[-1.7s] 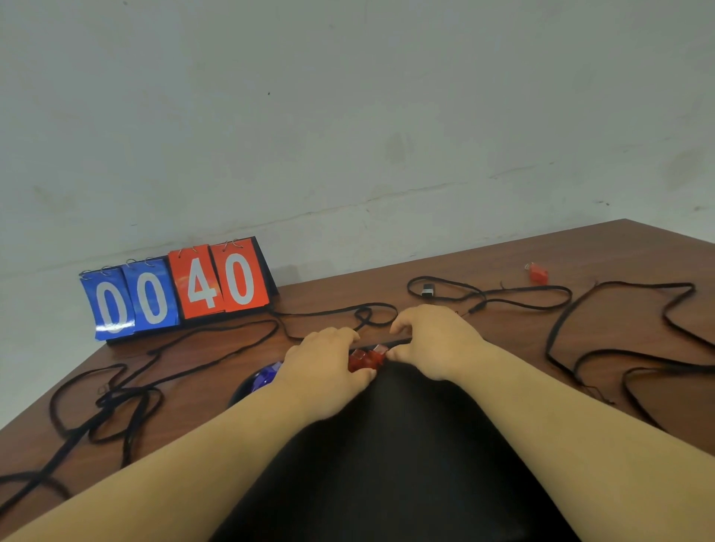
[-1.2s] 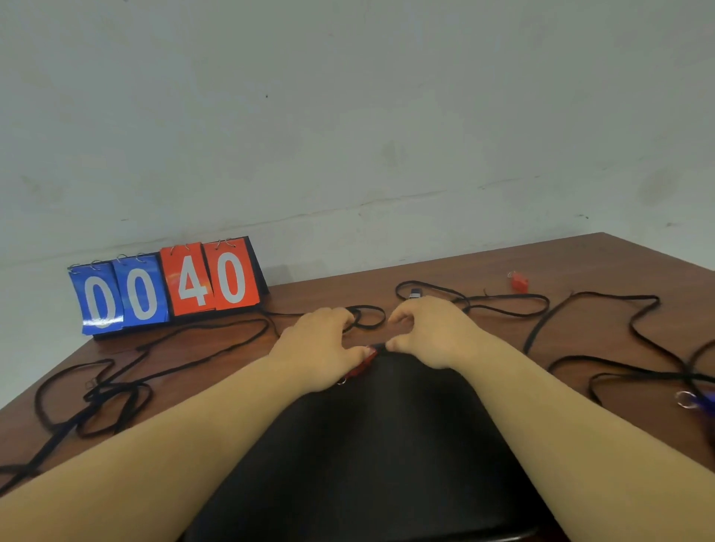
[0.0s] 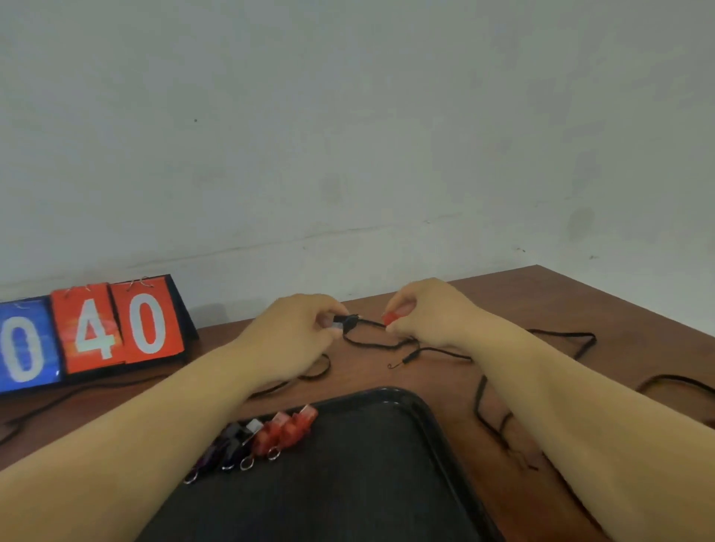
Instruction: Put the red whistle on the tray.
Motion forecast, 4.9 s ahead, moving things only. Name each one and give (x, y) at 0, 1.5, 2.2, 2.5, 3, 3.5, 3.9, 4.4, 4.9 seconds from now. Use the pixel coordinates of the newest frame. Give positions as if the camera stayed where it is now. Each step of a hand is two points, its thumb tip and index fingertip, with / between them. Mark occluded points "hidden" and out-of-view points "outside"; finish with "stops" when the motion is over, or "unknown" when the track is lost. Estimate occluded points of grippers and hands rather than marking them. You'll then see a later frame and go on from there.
red whistle: (391, 318) (315, 458) (325, 432) (318, 427) (319, 420) stops
black whistle: (345, 322) (296, 504) (298, 506) (298, 506) (298, 506) (281, 486) (281, 483) (283, 482) (305, 479)
left hand: (342, 324)/(351, 313) (286, 472)/(321, 430) (298, 469)/(319, 427) (306, 474)/(321, 441) (303, 510)/(303, 464) (286, 460)/(295, 449) (288, 465)/(282, 440) (292, 496)/(285, 445) (304, 488)/(295, 488)
right hand: (388, 327)/(385, 313) (340, 463)/(326, 441) (334, 433)/(343, 418) (333, 431)/(337, 423) (325, 471)/(320, 453) (311, 492)/(304, 485) (300, 484)/(304, 454) (304, 484)/(276, 456) (324, 485)/(330, 474)

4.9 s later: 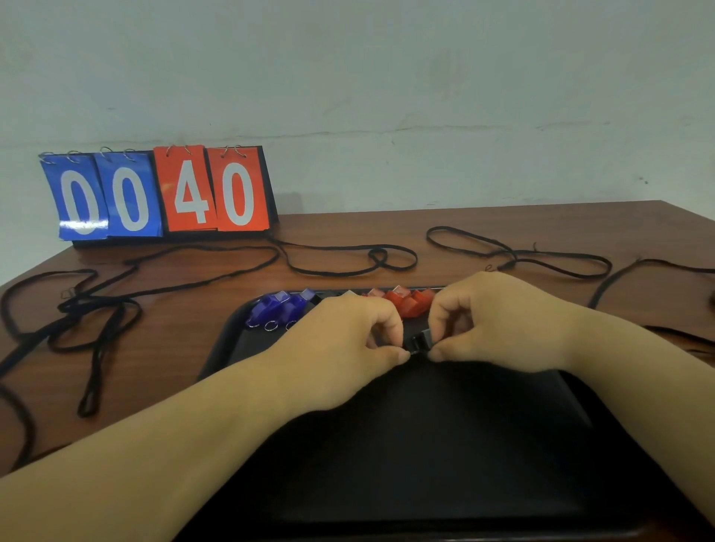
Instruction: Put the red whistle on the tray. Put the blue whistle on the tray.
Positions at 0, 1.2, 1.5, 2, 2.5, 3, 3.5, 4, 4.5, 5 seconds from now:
black whistle: (418, 341) (442, 302) stops
blue whistle: hidden outside outside outside outside outside outside (628, 256) (460, 299) (469, 334)
left hand: (410, 352)/(404, 349) (448, 352)/(437, 298) (449, 350)/(449, 304) (478, 344)/(465, 289) outside outside outside (668, 269)/(653, 260) (467, 314)/(471, 290) (466, 342)/(467, 322)
right hand: (428, 354)/(436, 346) (452, 301)/(459, 293) (450, 304)/(456, 301) (495, 309)/(494, 296) outside outside outside (667, 220)/(637, 204) (484, 284)/(474, 285) (481, 342)/(468, 326)

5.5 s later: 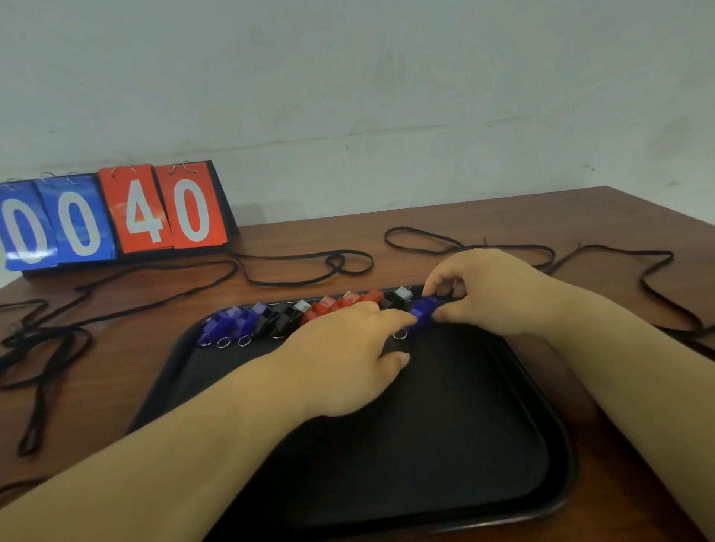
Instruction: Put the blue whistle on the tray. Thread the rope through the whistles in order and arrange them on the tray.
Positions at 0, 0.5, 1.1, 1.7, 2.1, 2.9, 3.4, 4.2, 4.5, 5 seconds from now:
blue whistle: (421, 313) (417, 304) (416, 301) (413, 301) (408, 305) (397, 313) stops
black rope: (20, 485) (20, 485) (20, 485) (20, 485) (20, 485) outside (34, 391) (310, 344) (310, 359) (273, 363)
left hand: (412, 348)/(423, 298) (417, 347)/(420, 296) (417, 345)/(420, 299) (396, 365)/(387, 345) (160, 401)/(177, 355) outside outside (284, 299)/(290, 302) (288, 306)/(297, 303) (277, 301)/(275, 300)
right hand: (430, 313)/(420, 297) (422, 309)/(423, 297) (425, 303)/(424, 292) (420, 301)/(411, 290) (245, 367)/(240, 350) outside (36, 376)/(37, 361) (312, 335)/(309, 292) (305, 328)/(301, 314) (328, 294)/(329, 291)

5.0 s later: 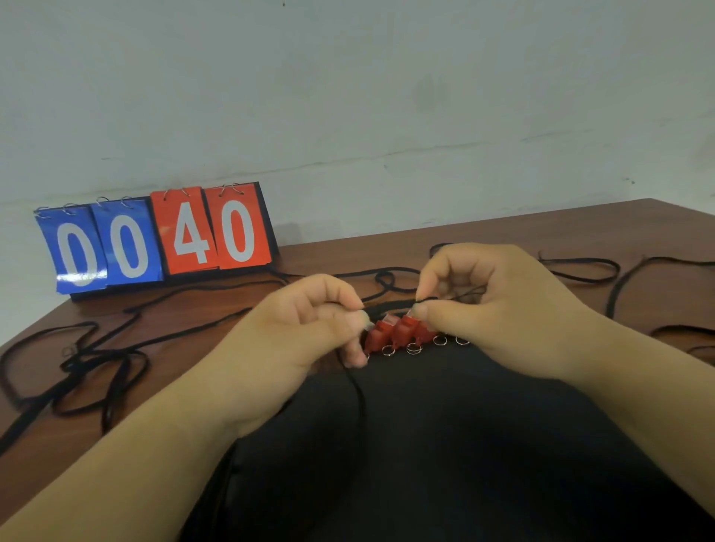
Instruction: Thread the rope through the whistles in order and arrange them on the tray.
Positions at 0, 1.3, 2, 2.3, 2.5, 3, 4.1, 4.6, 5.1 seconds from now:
black rope: (356, 386) (409, 198) (402, 215) (401, 219) (389, 233) (377, 271) (371, 371) (403, 257) (413, 223)
left hand: (361, 318)/(361, 317) (371, 78)/(388, 104) (350, 97)/(358, 124) (341, 109)/(347, 135) (317, 126)/(320, 150) (300, 242)/(300, 228) (361, 311)/(369, 308) (379, 169)/(394, 139) (354, 128)/(365, 92)
right hand: (416, 310)/(421, 306) (436, 282)/(447, 288) (434, 287)/(441, 294) (438, 280)/(439, 285) (445, 273)/(450, 275) (450, 276)/(459, 282) (441, 383)/(435, 378) (440, 339)/(452, 332) (450, 296)/(458, 291)

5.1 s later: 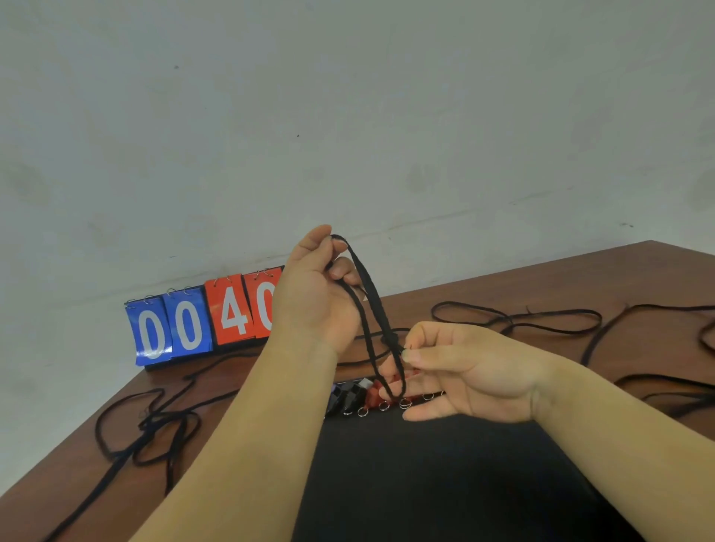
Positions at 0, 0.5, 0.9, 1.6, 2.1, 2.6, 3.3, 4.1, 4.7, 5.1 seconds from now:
black rope: (373, 311) (360, 327) (370, 427) (412, 510) (400, 521) (423, 530) stops
black rope: (143, 440) (143, 440) (143, 440) (143, 440) (143, 440) (143, 440) (143, 439) (166, 378) (220, 320) (250, 317)
left hand: (331, 246)/(333, 228) (294, 303)/(296, 291) (296, 447)/(300, 446) (345, 523)/(354, 529) outside (124, 513)/(137, 465) (102, 506)/(115, 482) (136, 356)/(117, 395) (151, 261)/(142, 304) (173, 251)/(177, 282)
right hand: (401, 364)/(407, 359) (416, 346)/(417, 344) (420, 420)/(418, 417) (432, 511)/(432, 514) (404, 538)/(417, 532) (156, 511)/(188, 468) (133, 445)/(128, 457) (236, 413)/(236, 407) (287, 404)/(280, 413) (257, 422)/(273, 418)

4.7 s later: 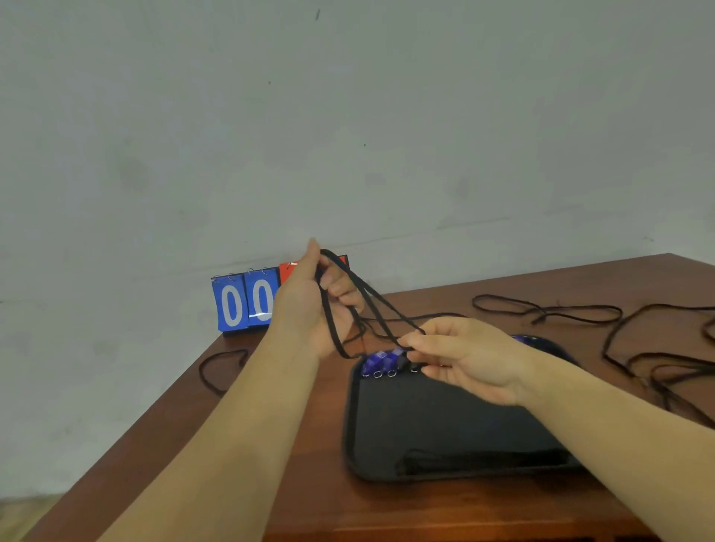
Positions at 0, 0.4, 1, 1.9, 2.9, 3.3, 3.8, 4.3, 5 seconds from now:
black rope: (352, 285) (384, 282) (382, 307) (434, 389) (483, 428) (488, 442) (469, 447) (438, 441) hidden
black rope: (217, 370) (217, 370) (217, 370) (217, 370) (217, 370) (217, 370) (217, 370) (217, 370) (288, 372)
left hand: (316, 240)/(323, 267) (333, 234)/(349, 254) (320, 257)/(327, 281) (379, 396)/(388, 394) (441, 414)/(446, 410) (457, 429)/(452, 433) (447, 443)/(437, 436) (310, 395)/(309, 373) (285, 370)/(288, 367)
right hand: (406, 342)/(404, 347) (404, 344)/(412, 343) (431, 331)/(435, 332) (488, 375)/(490, 379) (522, 394)/(512, 394) (518, 422)/(514, 432) (491, 434)/(488, 431) (353, 392)/(349, 377) (320, 353)/(322, 359)

